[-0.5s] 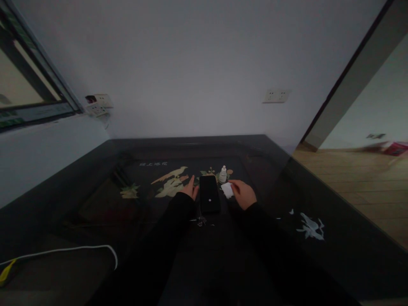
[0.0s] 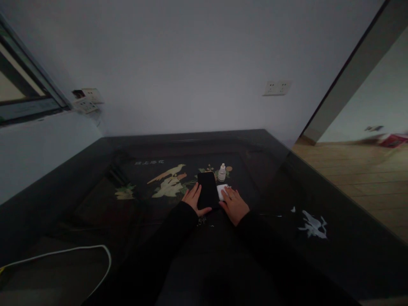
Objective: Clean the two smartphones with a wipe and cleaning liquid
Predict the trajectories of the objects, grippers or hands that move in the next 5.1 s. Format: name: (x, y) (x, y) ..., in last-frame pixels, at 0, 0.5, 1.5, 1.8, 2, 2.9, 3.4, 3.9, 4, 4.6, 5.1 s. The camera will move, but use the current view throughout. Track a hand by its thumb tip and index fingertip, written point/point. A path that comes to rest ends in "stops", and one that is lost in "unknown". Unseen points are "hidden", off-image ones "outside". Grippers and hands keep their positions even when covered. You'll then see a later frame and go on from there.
left hand: (210, 210)/(200, 186) (210, 209)/(201, 185) (209, 211)/(200, 186) (208, 210)/(200, 186) (208, 211)/(200, 186) (174, 182)/(174, 176) (176, 183)/(177, 179) (178, 184)/(178, 180) (178, 184)/(178, 179) (179, 185)/(180, 180) (180, 185)/(181, 181)
right hand: (222, 202)/(221, 192) (222, 180)/(224, 171) (228, 191)/(226, 183) (225, 200)/(220, 196) (224, 199)/(219, 195) (250, 180)/(246, 179) (213, 232)/(202, 221) (212, 261)/(206, 228) (210, 259)/(206, 226) (263, 227)/(266, 213) (305, 214)/(302, 210)

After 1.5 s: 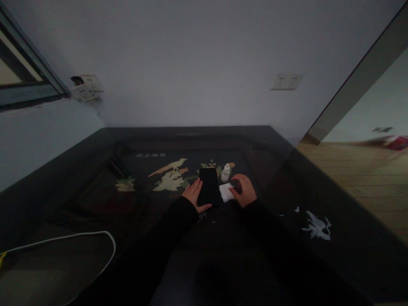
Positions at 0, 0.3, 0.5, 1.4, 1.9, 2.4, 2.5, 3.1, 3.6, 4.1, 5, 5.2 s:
left hand: (209, 206)/(202, 181) (209, 206)/(202, 182) (209, 206)/(202, 181) (175, 176)/(175, 170) (177, 177)/(178, 173) (179, 179)/(179, 174) (179, 178)/(179, 174) (180, 179)/(181, 174) (181, 179)/(183, 176) (207, 207)/(198, 178) stops
right hand: (230, 188)/(229, 179) (227, 196)/(222, 192) (226, 196)/(221, 191) (254, 178)/(249, 176) (214, 228)/(203, 217) (212, 256)/(206, 223) (210, 254)/(207, 222) (264, 225)/(268, 211) (309, 215)/(305, 210) (222, 191)/(218, 183) (220, 187)/(217, 182) (220, 187)/(217, 181)

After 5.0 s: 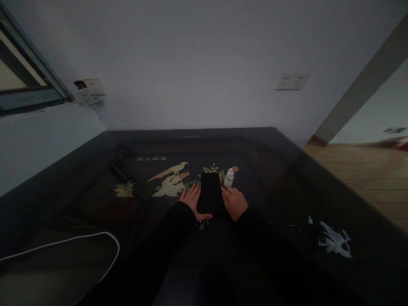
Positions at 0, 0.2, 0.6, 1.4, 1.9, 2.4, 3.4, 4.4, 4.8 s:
black smartphone: (211, 192) (211, 192) (211, 192) (211, 192) (212, 192) (211, 193) (212, 199) (219, 202) (221, 206)
black phone case: hidden hidden hidden hidden hidden hidden (212, 202) (219, 203) (221, 208)
left hand: (211, 217)/(202, 185) (210, 218)/(200, 185) (210, 217)/(200, 186) (210, 217)/(200, 186) (211, 217)/(200, 185) (199, 178)/(197, 170) (189, 196)/(186, 188) (195, 212)/(198, 205) (195, 214)/(197, 208)
right hand: (223, 194)/(220, 188) (224, 193)/(221, 187) (224, 194)/(220, 187) (225, 194)/(220, 187) (225, 195)/(220, 187) (216, 206)/(216, 190) (231, 202)/(225, 197) (234, 205)/(232, 198) (235, 206)/(232, 209)

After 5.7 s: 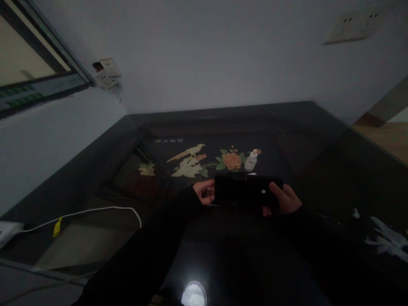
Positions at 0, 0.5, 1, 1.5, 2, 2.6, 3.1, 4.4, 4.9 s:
black smartphone: (247, 190) (243, 194) (241, 196) (241, 196) (243, 201) (246, 190) (243, 193) (223, 187) (193, 176)
black phone case: (247, 191) (243, 195) (241, 197) (241, 197) (243, 200) hidden hidden (249, 199) (240, 191)
left hand: (217, 199)/(219, 190) (213, 190)/(218, 180) (211, 190)/(216, 181) (211, 188)/(216, 181) (211, 187)/(215, 182) (214, 203)/(218, 167) (217, 206)/(216, 172) (231, 202)/(217, 162) (195, 167)/(196, 162)
right hand: (268, 182)/(266, 204) (262, 186)/(260, 202) (261, 188)/(259, 202) (259, 190)/(260, 207) (261, 193)/(264, 212) (271, 179)/(272, 207) (271, 185)/(267, 200) (250, 193)/(246, 189) (241, 211)/(240, 194)

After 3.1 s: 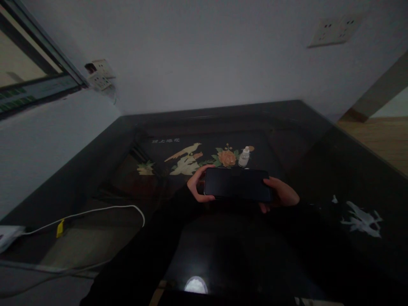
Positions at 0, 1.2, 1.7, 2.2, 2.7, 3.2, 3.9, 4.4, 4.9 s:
black smartphone: (237, 185) (219, 181) (191, 173) (201, 176) (202, 176) (204, 174) stops
black phone case: hidden (241, 190) (234, 184) (230, 179) (227, 175) (227, 173) (226, 173) (225, 172) (217, 160)
left hand: (214, 198)/(213, 168) (226, 193)/(213, 159) (193, 165)/(193, 160) (205, 170)/(198, 159) (204, 169)/(199, 156) (206, 167)/(198, 157) (205, 166)/(193, 156) (206, 166)/(194, 155) (205, 163)/(192, 153)
right hand: (261, 177)/(258, 191) (243, 186)/(240, 183) (235, 202)/(234, 188) (228, 198)/(227, 198) (225, 193)/(223, 192) (223, 192)/(223, 192) (227, 197)/(223, 191) (223, 199)/(219, 190) (257, 159)/(252, 156)

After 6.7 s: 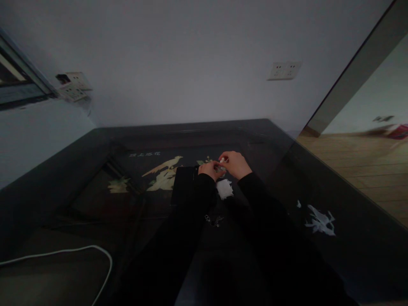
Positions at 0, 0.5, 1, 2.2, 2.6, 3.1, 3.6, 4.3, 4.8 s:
white bottle cap: (222, 160) (223, 159) (222, 160) (228, 172) (227, 174) (227, 152) (222, 161) stops
right hand: (220, 163)/(220, 161) (222, 162)/(220, 158) (223, 161)/(220, 157) (228, 172)/(227, 172) (228, 171)/(228, 173) (227, 150)/(227, 150) (223, 161)/(220, 159) (218, 161)/(224, 160) (220, 160)/(224, 161)

